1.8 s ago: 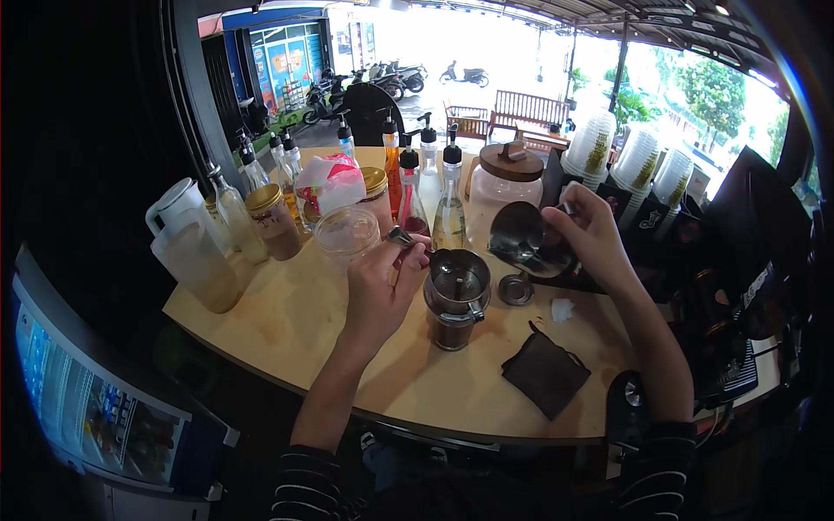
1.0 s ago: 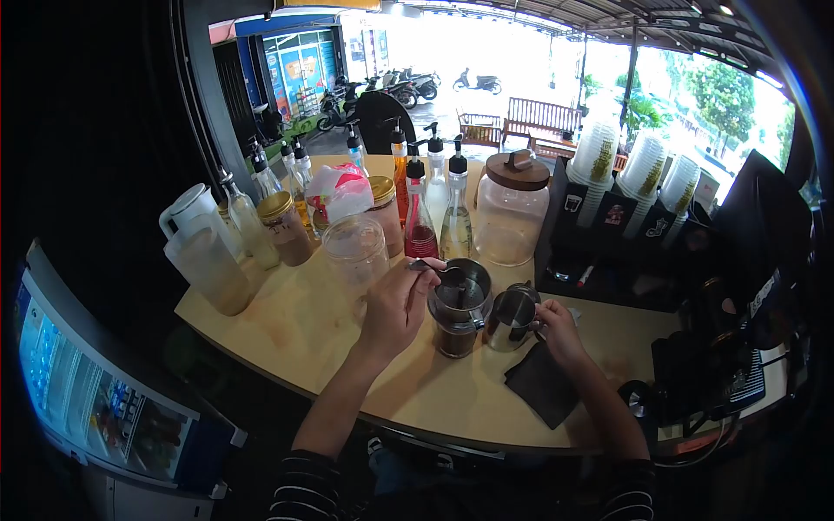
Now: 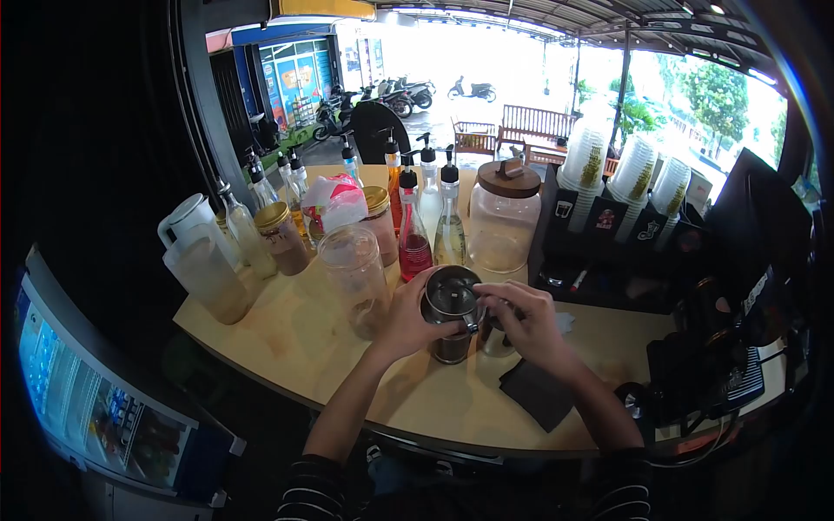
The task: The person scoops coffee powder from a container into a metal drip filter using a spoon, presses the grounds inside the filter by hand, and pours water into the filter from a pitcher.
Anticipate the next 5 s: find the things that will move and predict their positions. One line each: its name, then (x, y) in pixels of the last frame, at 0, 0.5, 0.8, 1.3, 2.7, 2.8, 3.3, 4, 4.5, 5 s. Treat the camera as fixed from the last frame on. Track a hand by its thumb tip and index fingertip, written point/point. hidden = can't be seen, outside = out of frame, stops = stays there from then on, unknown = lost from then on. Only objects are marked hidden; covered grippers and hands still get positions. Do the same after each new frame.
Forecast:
metal drip filter: (453, 297) (453, 288) (453, 288) (444, 284) (454, 288) (455, 291) (450, 290) (446, 269) (446, 274) (451, 291)
metal spoon: (474, 292) (475, 294) (478, 290) (484, 282) (467, 277) (468, 284) (477, 306) (567, 316) (543, 341) (534, 351)
left hand: (464, 327)/(443, 265) (464, 323)/(441, 258) (460, 322)/(445, 258) (457, 314)/(431, 256) (452, 320)/(455, 254) (453, 320)/(456, 256) (451, 320)/(454, 256) (452, 296)/(434, 242) (461, 303)/(429, 244) (456, 320)/(440, 262)
right hand: (489, 302)/(479, 291) (479, 299)/(477, 291) (484, 292)/(478, 288) (478, 281)/(478, 275) (461, 271)/(466, 276) (462, 271)/(467, 277) (473, 273)/(473, 282) (587, 297)/(584, 302) (544, 340)/(549, 334) (536, 327)/(537, 316)

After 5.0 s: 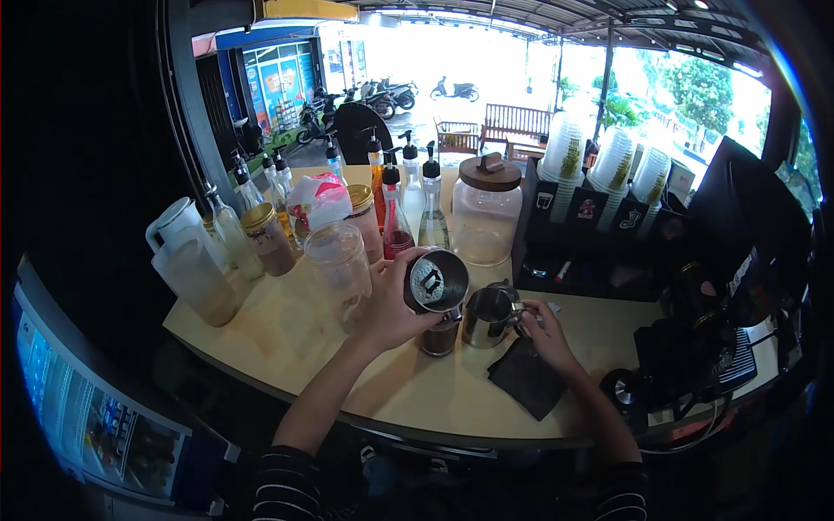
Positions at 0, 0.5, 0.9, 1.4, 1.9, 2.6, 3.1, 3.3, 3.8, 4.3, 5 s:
stainless steel pitcher: (490, 315) (498, 307) (483, 277) (455, 270) (448, 258) (454, 251) (465, 243) (464, 238) (449, 227) (437, 234) (524, 285)
metal drip filter: (435, 281) (433, 274) (431, 270) (431, 274) (430, 272) (429, 271) (430, 273) (430, 274) (433, 275) (434, 276) (429, 254)
left hand: (441, 310)/(423, 253) (437, 302)/(429, 243) (437, 296)/(430, 243) (443, 299)/(429, 247) (443, 297)/(424, 245) (443, 299)/(424, 244) (444, 303)/(417, 246) (443, 301)/(417, 248) (453, 302)/(422, 250) (452, 299)/(419, 244) (441, 283)/(418, 226)
right hand: (521, 316)/(522, 306) (525, 295)/(529, 301) (527, 254)/(544, 253) (488, 247)/(506, 238) (474, 247)/(487, 229) (468, 237)/(485, 219) (469, 225)/(483, 207) (468, 222)/(478, 203) (450, 210)/(464, 193) (438, 220)/(454, 202) (546, 263)/(554, 267)

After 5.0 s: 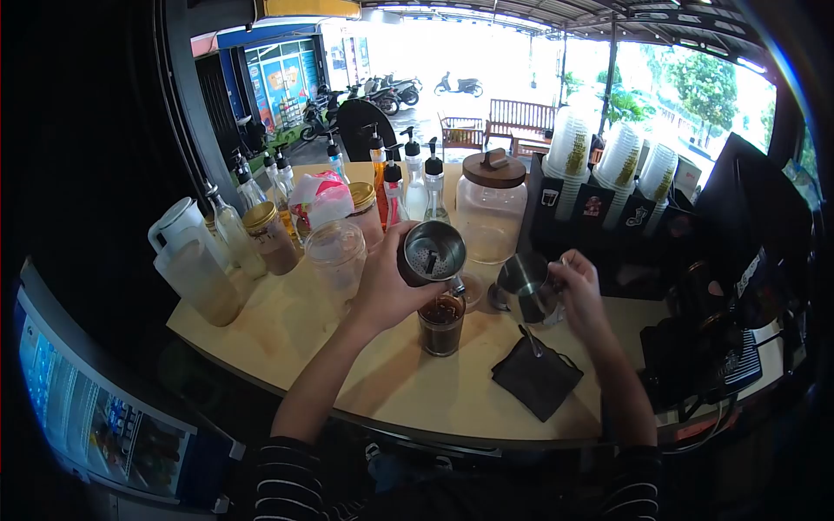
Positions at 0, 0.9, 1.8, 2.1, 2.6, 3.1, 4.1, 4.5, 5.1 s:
stainless steel pitcher: (529, 285) (501, 318) (479, 320) stops
metal drip filter: (431, 254) (439, 283) (432, 284) stops
clear plastic coffee jar: (338, 267) (338, 267) (338, 267) (355, 272) (363, 310) (367, 313) (363, 306) (362, 303) (361, 299)
left hand: (444, 284)/(420, 225) (452, 312)/(430, 256) (337, 294)/(296, 264) (360, 316)/(341, 272) (351, 339)/(334, 282) stops
right hand: (552, 262)/(560, 266) (526, 305)/(533, 309) (402, 248)/(399, 236) (338, 255)/(331, 257) (356, 326)/(358, 321) (348, 327)/(344, 316) (360, 323)/(359, 320) (340, 314)/(349, 310) (341, 309)/(342, 297)

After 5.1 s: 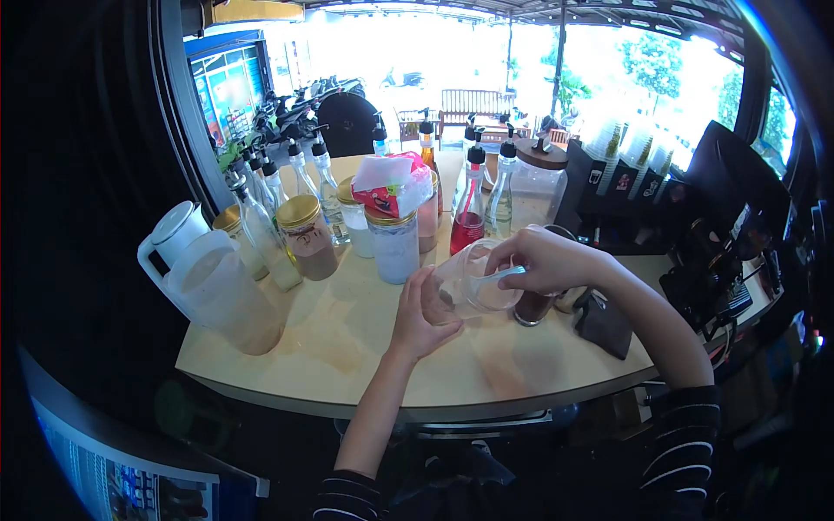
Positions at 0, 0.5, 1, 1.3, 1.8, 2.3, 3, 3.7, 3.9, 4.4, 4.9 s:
clear plastic coffee jar: (469, 283) (445, 270) (429, 268) (429, 269) (428, 269) (428, 268) (427, 270) (427, 271) (429, 271) (435, 272) (449, 260)
translucent plastic spoon: (480, 280) (507, 236) (592, 239) (592, 238) (585, 229) (588, 235) (569, 237) (567, 243) (563, 226) hidden hidden
right hand: (504, 287)/(493, 277) (546, 237)/(533, 230) (613, 249)/(607, 239) (613, 250)/(607, 238) (607, 244)/(602, 232) (609, 252)/(604, 235) (594, 264)/(584, 242) (597, 271)/(584, 244) (595, 257)/(583, 228) (486, 235)/(466, 218) (600, 275)/(599, 263)

